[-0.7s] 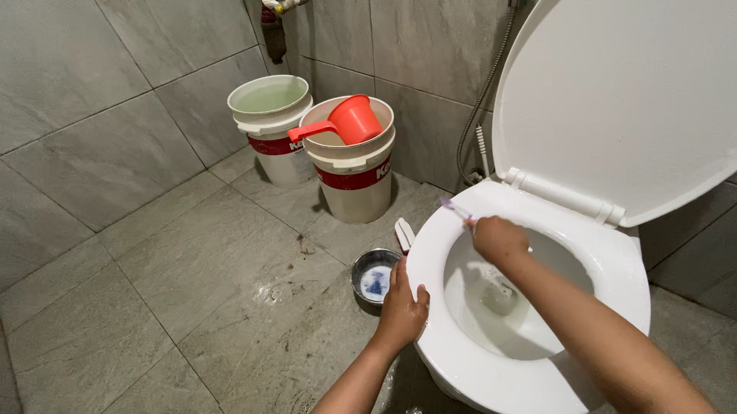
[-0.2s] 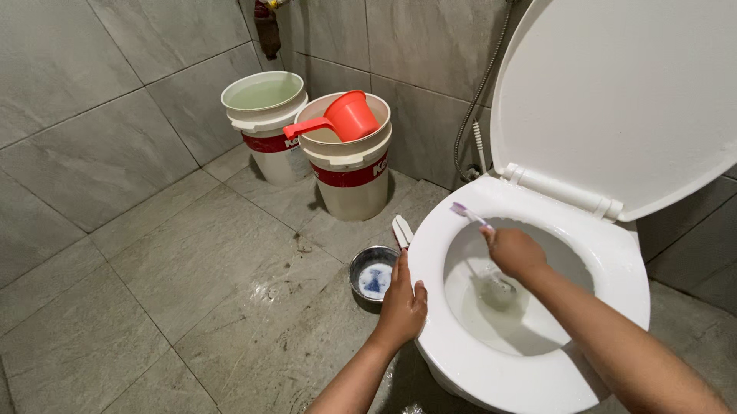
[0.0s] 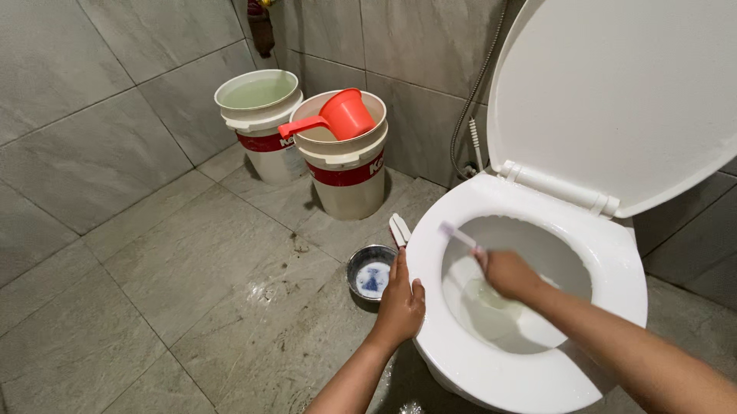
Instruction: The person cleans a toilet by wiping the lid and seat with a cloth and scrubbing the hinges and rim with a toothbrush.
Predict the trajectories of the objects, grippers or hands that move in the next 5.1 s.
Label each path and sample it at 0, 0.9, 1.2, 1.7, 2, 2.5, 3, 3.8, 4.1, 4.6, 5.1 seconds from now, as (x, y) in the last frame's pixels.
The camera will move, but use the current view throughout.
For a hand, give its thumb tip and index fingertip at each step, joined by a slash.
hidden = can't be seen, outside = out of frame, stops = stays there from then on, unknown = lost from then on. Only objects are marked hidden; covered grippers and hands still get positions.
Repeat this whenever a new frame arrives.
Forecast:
purple and white toothbrush: (468, 240) (438, 283) (434, 265) (442, 266) (479, 319) (448, 271) (451, 243) (443, 249) (473, 363) (583, 404) outside
left hand: (419, 282)/(399, 250) (395, 278)/(399, 252) (394, 280)/(398, 249) (395, 275)/(400, 248) (400, 277)/(400, 250) (404, 286)/(400, 249) (405, 288)/(400, 249) (405, 285)/(400, 247) (442, 307)/(448, 286) (459, 356)/(467, 331) (454, 375)/(469, 339)
right hand: (472, 252)/(485, 276) (451, 283)/(464, 293) (447, 266)/(460, 278) (453, 270)/(463, 281) (491, 319)/(506, 328) (460, 273)/(478, 284) (460, 247)/(469, 256) (450, 255)/(470, 276) (487, 382)/(514, 407) outside outside

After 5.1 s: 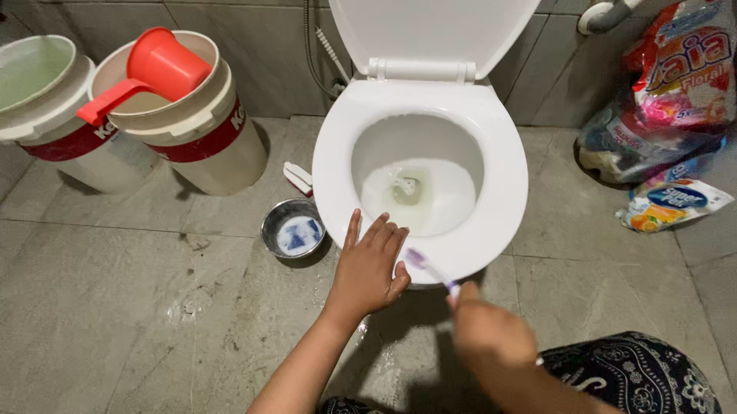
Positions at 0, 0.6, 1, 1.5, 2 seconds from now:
purple and white toothbrush: (441, 278) (455, 295) (495, 264) (521, 177) (498, 124)
left hand: (401, 264)/(401, 229) (416, 275)/(415, 232) (443, 264)/(433, 224) (478, 259)/(471, 218) (496, 248)/(492, 223)
right hand: (452, 303)/(478, 311) (467, 324)/(489, 332) (506, 290)/(525, 302) (534, 186)/(550, 189) (508, 130)/(517, 129)

